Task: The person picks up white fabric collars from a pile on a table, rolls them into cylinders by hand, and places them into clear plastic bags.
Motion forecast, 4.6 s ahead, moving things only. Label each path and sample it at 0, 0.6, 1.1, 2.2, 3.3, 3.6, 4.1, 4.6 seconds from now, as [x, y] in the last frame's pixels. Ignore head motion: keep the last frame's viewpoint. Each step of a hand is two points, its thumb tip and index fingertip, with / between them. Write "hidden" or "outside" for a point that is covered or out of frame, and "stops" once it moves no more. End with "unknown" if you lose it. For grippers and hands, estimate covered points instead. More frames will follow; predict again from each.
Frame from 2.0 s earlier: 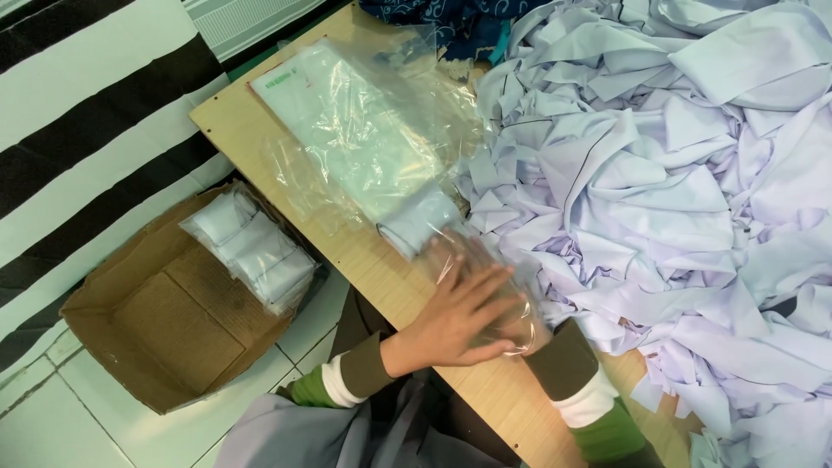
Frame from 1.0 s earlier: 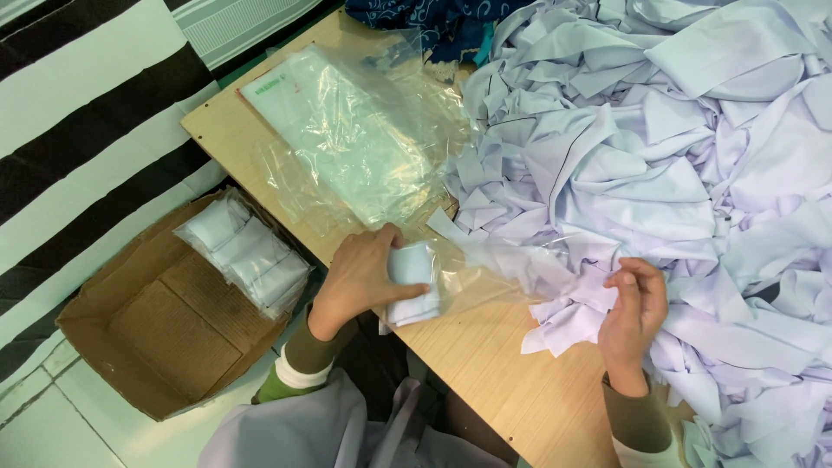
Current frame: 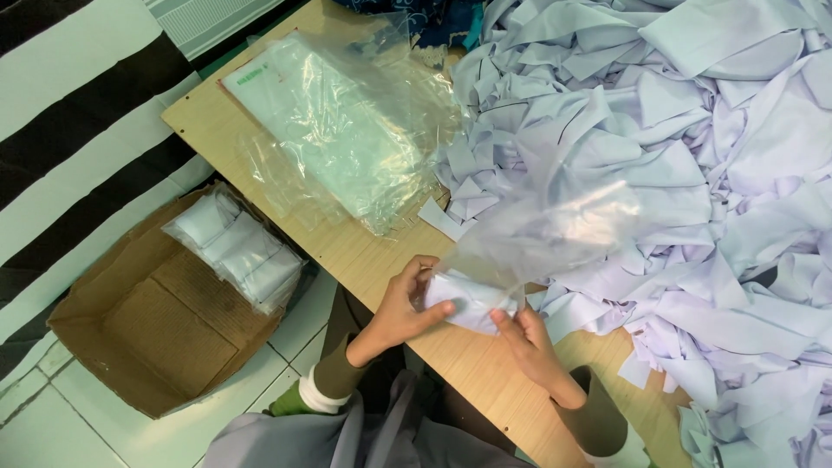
white fabric roll in clear plastic bag: [468, 300] [469, 314] [471, 316] [411, 243] [418, 230] stops
white fabric piece with black edge: [598, 159] [598, 159] [598, 159] [598, 159] [598, 159] [598, 159] [598, 159] [615, 244]
left hand: [453, 305]/[446, 270] [479, 302]/[472, 272] [472, 307]/[474, 291] [377, 225]/[363, 196] [490, 280]/[494, 262] [553, 291]/[593, 270] [602, 243]/[638, 224] [591, 334]/[604, 328]
right hand: [493, 315]/[483, 304] [503, 293]/[486, 283] [544, 280]/[519, 265] [438, 212]/[430, 207] [496, 273]/[502, 244] [580, 306]/[599, 278] [606, 302]/[625, 270] [623, 291]/[643, 262]

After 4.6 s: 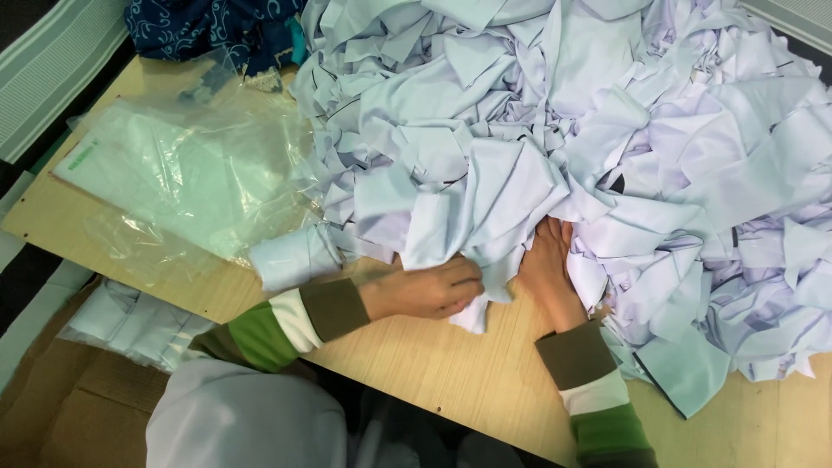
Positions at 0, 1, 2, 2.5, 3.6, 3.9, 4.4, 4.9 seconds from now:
long curved white collar piece: hidden [569, 250] [564, 316] [556, 328] [516, 366] [528, 323] [483, 327] [470, 385]
white fabric piece with black edge: [501, 202] [508, 231] [509, 159] [507, 173] stops
left hand: [472, 297]/[481, 288] [447, 243]/[435, 195] [465, 197]/[477, 181] [551, 388]/[542, 311] [422, 297]/[422, 308] [435, 296]/[428, 277] [481, 377]/[488, 367] [432, 342]/[438, 369]
right hand: [514, 243]/[522, 211] [590, 238]/[592, 232] [617, 273]/[609, 268] [587, 298]/[593, 293] [599, 367]/[583, 368] [623, 359]/[620, 380] [566, 379]/[524, 341] [546, 426]/[540, 411]

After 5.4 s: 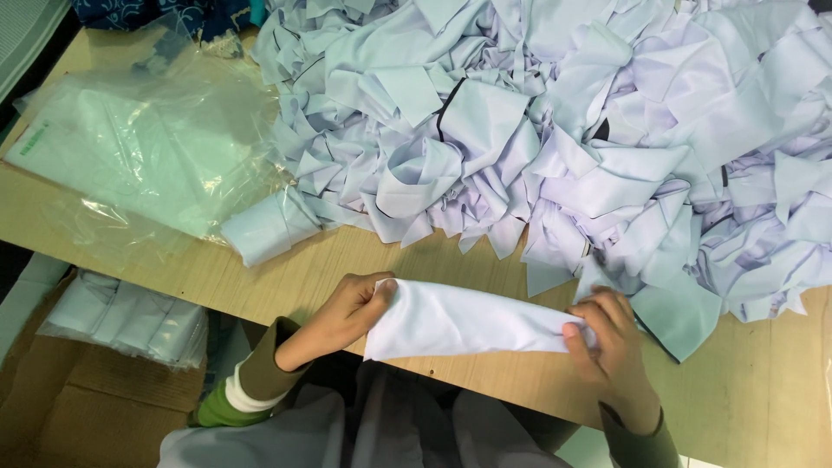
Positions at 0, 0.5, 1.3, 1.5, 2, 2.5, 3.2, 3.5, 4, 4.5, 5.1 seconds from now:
long curved white collar piece: [471, 321] [458, 355] [472, 316] [473, 316] [477, 318] [469, 306] [439, 302] [429, 346] [411, 327] [423, 316] [449, 322]
left hand: [392, 281]/[367, 308] [367, 279]/[353, 305] [369, 283]/[352, 260] [369, 289]/[364, 270] [366, 308]/[359, 286] [352, 306]/[355, 298] [373, 304]/[366, 277] [352, 326]/[345, 329] [326, 256]/[320, 261] [327, 251]/[322, 255] [362, 243]/[340, 262]
right hand: [571, 325]/[565, 322] [554, 384]/[556, 380] [570, 344]/[578, 318] [592, 339]/[591, 329] [598, 326]/[603, 317] [495, 345]/[491, 339] [524, 331]/[519, 328] [501, 387]/[502, 342] [484, 377]/[487, 346] [508, 362]/[512, 342] [574, 344]/[608, 370]

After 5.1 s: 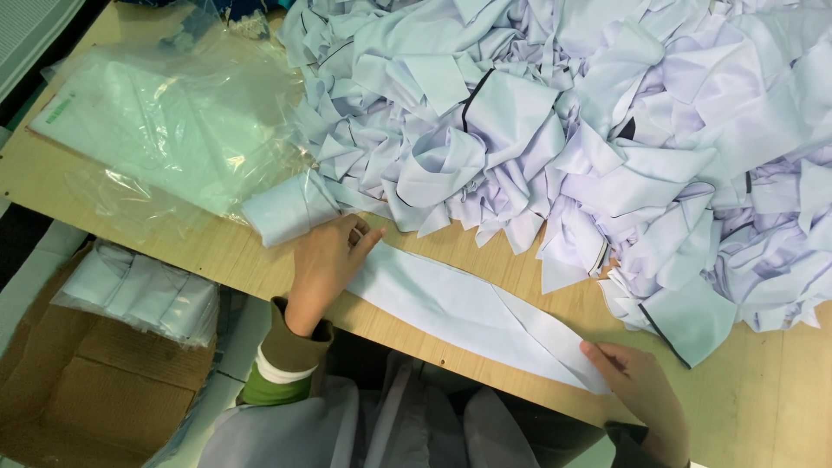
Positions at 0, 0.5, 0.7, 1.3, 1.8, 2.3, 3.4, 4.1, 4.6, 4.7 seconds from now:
long curved white collar piece: [468, 313] [471, 311] [485, 307] [475, 301] [473, 300] [479, 315] stops
white fabric strip with black and red mark: hidden hidden hidden hidden hidden hidden [601, 257] [534, 197] [565, 304] [561, 306]
left hand: [383, 231]/[359, 249] [387, 253]/[395, 226] [391, 248]/[395, 221] [400, 298]/[401, 274] [399, 296]/[395, 271] [482, 289]/[495, 259] [582, 230]/[596, 233] [557, 197]/[554, 196] [576, 296]/[573, 288] [571, 281]/[570, 256]
right hand: [587, 344]/[621, 370] [588, 365]/[594, 370] [602, 367]/[609, 372] [568, 341]/[563, 328] [563, 341]/[562, 324] [582, 324]/[584, 294] [653, 258]/[629, 263] [669, 249]/[709, 239] [555, 310]/[548, 317] [566, 305]/[545, 314]

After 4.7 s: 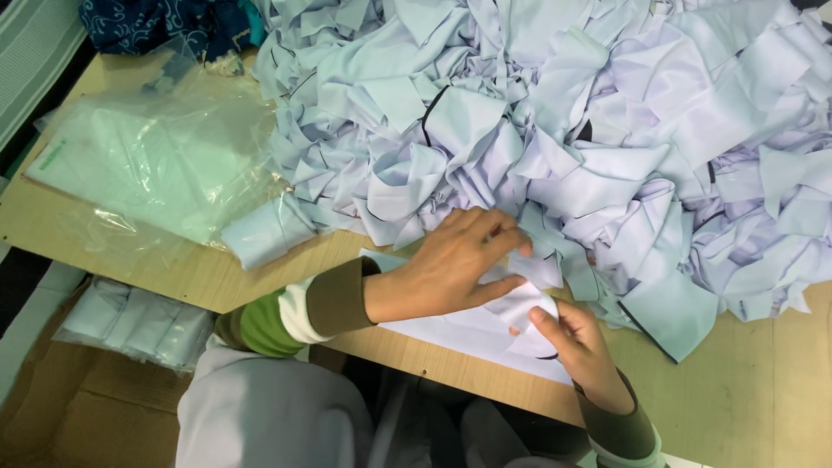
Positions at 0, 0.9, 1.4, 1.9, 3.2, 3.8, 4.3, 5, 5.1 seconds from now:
white fabric strip with black and red mark: [526, 312] [447, 314] [429, 318] [421, 311] [438, 310] [447, 313] stops
wide white fabric piece: hidden hidden hidden hidden hidden [534, 264] [533, 278] [539, 290] [564, 289]
left hand: [524, 287]/[522, 263] [423, 302]/[426, 293] [377, 291]/[360, 293] [359, 288]/[345, 295] [362, 283]/[339, 290] [470, 300]/[472, 275] [513, 274]/[522, 260] [515, 255]/[501, 260] [503, 286]/[483, 277]
right hand: [534, 311]/[516, 321] [526, 329]/[532, 284] [507, 331]/[507, 304] [496, 363]/[499, 329] [540, 338]/[540, 326] [542, 292]/[566, 276] [555, 280]/[548, 291] [586, 275]/[578, 266] [589, 273]/[580, 255]

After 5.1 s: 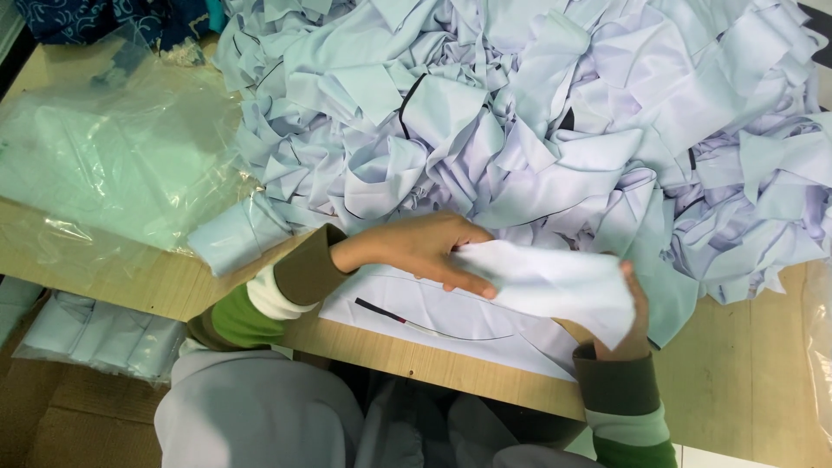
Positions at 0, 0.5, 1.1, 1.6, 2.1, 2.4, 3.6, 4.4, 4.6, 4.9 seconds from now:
wide white fabric piece: [553, 282] [572, 251] [463, 164] [453, 149] stops
small white fabric strip: hidden hidden hidden [572, 266] [538, 304] [515, 243] [444, 303] [421, 293] stops
left hand: [492, 285]/[470, 275] [425, 222]/[422, 231] [443, 154]/[453, 111] [484, 254]/[489, 240] [516, 312]/[536, 270] [501, 244]/[497, 241] [383, 284]/[387, 291] [352, 279]/[341, 269] [349, 280]/[339, 265] [346, 293]/[339, 273]
right hand: [578, 264]/[567, 245] [628, 245]/[612, 213] [512, 270]/[511, 245] [613, 279]/[618, 255] [565, 300]/[570, 292] [587, 260]/[586, 249] [512, 327]/[509, 333] [486, 314]/[485, 289] [494, 313]/[498, 285] [496, 318]/[492, 304]

